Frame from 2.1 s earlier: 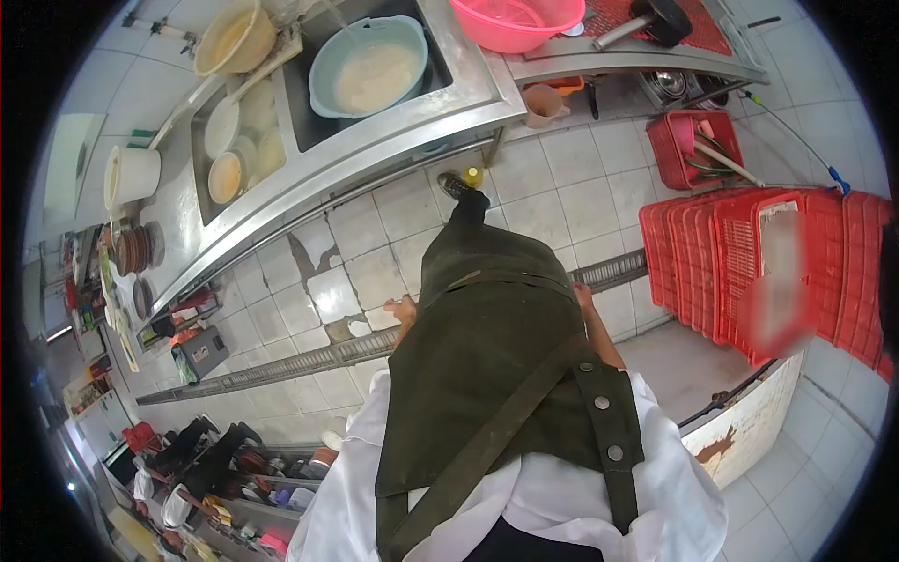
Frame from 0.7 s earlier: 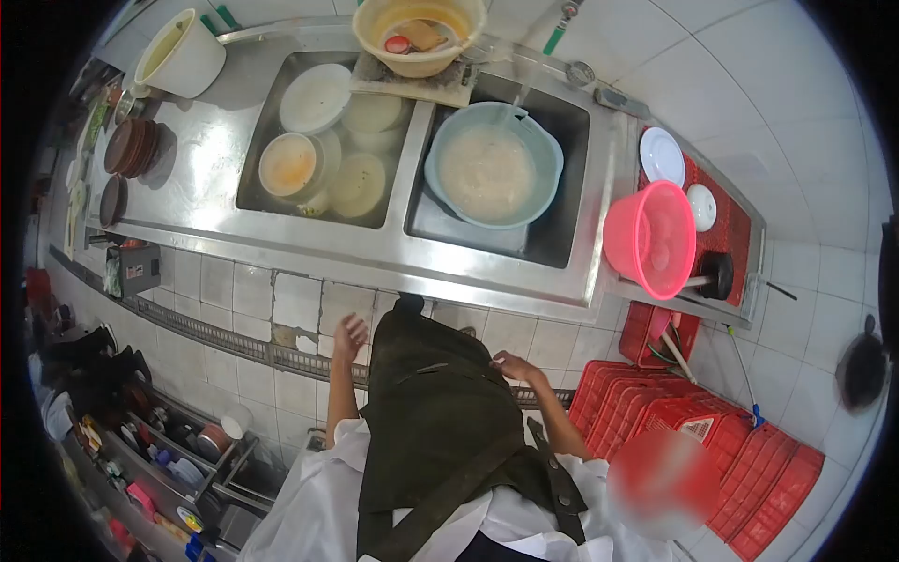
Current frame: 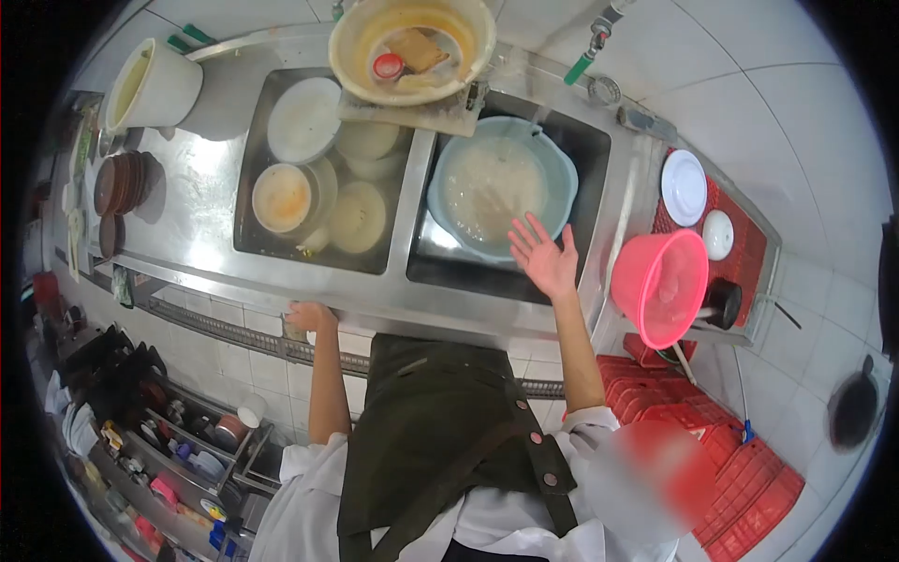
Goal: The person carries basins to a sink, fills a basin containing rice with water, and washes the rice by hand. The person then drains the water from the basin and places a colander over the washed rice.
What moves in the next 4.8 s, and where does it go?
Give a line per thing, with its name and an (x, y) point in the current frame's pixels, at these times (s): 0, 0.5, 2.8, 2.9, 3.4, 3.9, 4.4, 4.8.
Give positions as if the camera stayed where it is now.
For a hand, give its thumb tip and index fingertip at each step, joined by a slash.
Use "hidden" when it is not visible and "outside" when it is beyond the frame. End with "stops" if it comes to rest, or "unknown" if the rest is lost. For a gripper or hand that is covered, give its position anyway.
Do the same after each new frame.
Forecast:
right hand: (570, 219)/(528, 209) (488, 181)/(522, 181) (489, 194)/(491, 199) (486, 191)/(487, 195) (491, 193)/(474, 201) (514, 190)/(518, 177) (485, 162)/(485, 170) (470, 207)/(470, 191)

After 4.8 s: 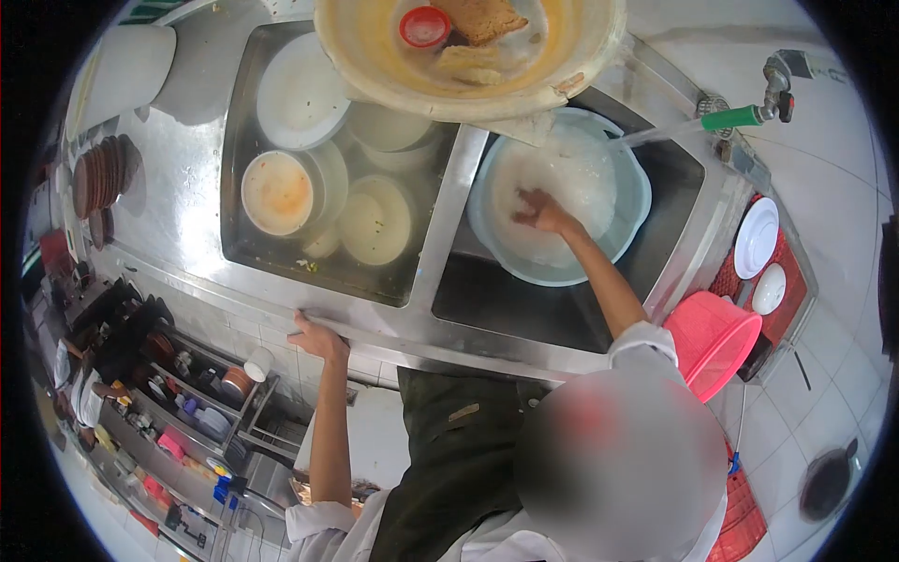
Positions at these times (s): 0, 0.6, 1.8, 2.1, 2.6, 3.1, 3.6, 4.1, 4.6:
white rice: (539, 197) (538, 199) (542, 200) (539, 209) (534, 204) (543, 202) (538, 197) (557, 189) (550, 193)
left hand: (296, 308)/(300, 319) (295, 307)/(300, 316) (297, 306)/(303, 317) (298, 306)/(304, 317) (298, 306)/(303, 317) (298, 306)/(303, 320) (409, 295)/(400, 282) (806, 137)/(809, 113) unknown
right hand: (515, 209)/(517, 186) (547, 231)/(554, 219) (552, 193)/(549, 183) (595, 165)/(585, 163) (547, 146)/(553, 147) (521, 183)/(519, 184) (570, 191)/(572, 189) (511, 185)/(526, 168) unknown

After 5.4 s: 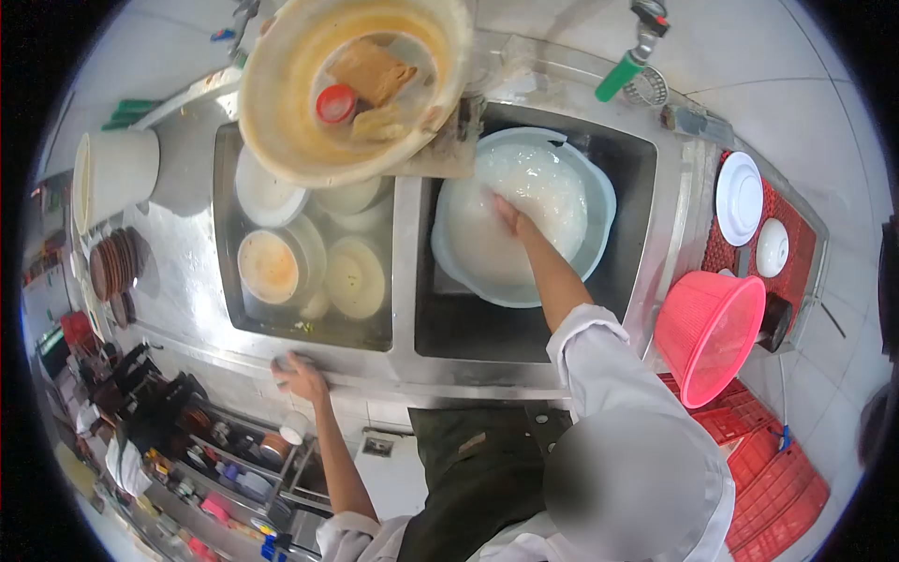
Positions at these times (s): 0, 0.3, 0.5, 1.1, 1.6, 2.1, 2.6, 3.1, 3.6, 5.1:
right hand: (489, 189)/(492, 196) (491, 243)/(498, 223) (531, 270)/(523, 251) (514, 243)/(517, 236) (535, 199)/(540, 186) (537, 224)/(530, 222) (500, 205)/(485, 203) (543, 224)/(537, 195) (568, 177)/(560, 173) (565, 210)/(563, 199)

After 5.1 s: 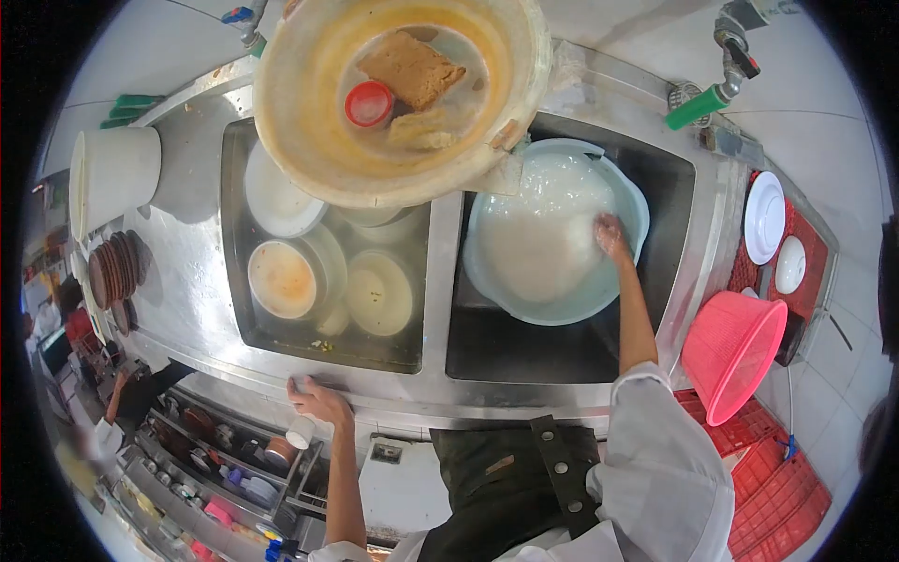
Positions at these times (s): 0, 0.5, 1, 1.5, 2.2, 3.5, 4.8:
right hand: (592, 223)/(590, 211) (543, 199)/(543, 196) (545, 218)/(529, 218) (588, 231)/(590, 216) (537, 201)/(534, 200) (558, 231)/(550, 232) (567, 181)/(561, 177)

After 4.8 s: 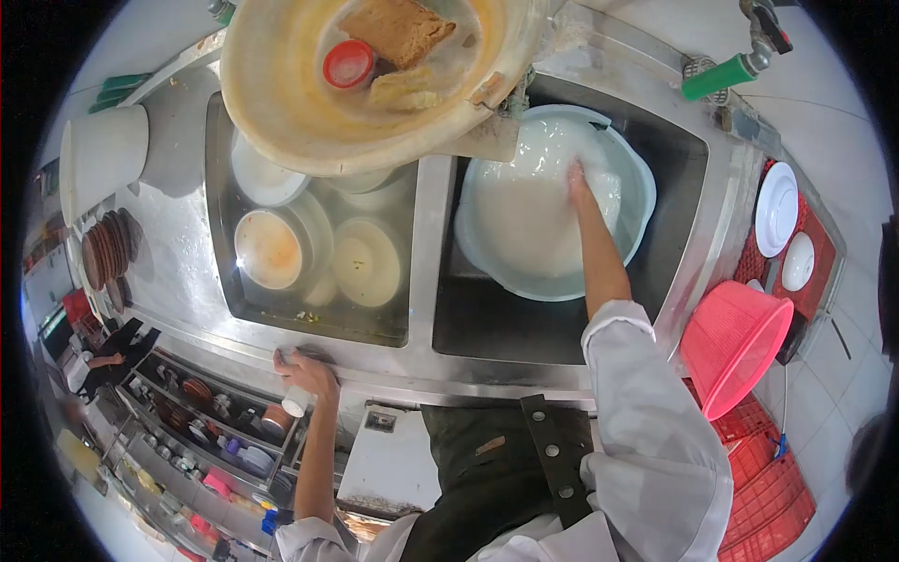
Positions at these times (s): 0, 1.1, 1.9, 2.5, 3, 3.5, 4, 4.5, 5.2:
white rice: (535, 215) (540, 213) (535, 209) (541, 214) (554, 211) (553, 203) (558, 206) (553, 203) (547, 206)
right hand: (571, 151)/(564, 147) (580, 209)/(578, 196) (528, 177)/(530, 172) (582, 214)/(583, 203) (573, 209)/(571, 201) (544, 223)/(538, 212) (607, 181)/(607, 170) (562, 159)/(560, 155) (582, 217)/(577, 205)

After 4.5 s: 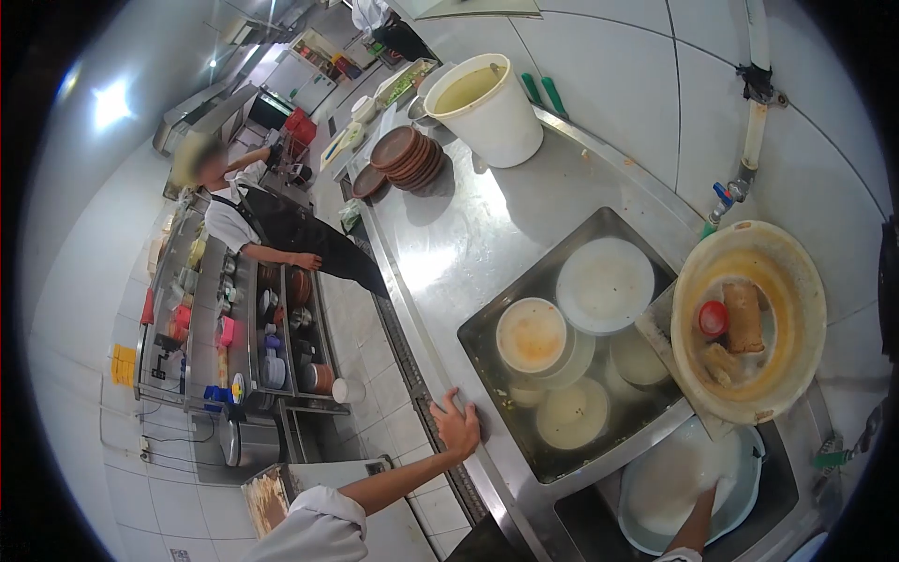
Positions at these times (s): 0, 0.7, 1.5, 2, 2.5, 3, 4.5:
right hand: (710, 456)/(711, 452) (694, 502)/(697, 493) (683, 479)/(678, 473) (690, 495)/(694, 485) (691, 486)/(688, 484) (669, 486)/(681, 474) (662, 495)/(669, 486)

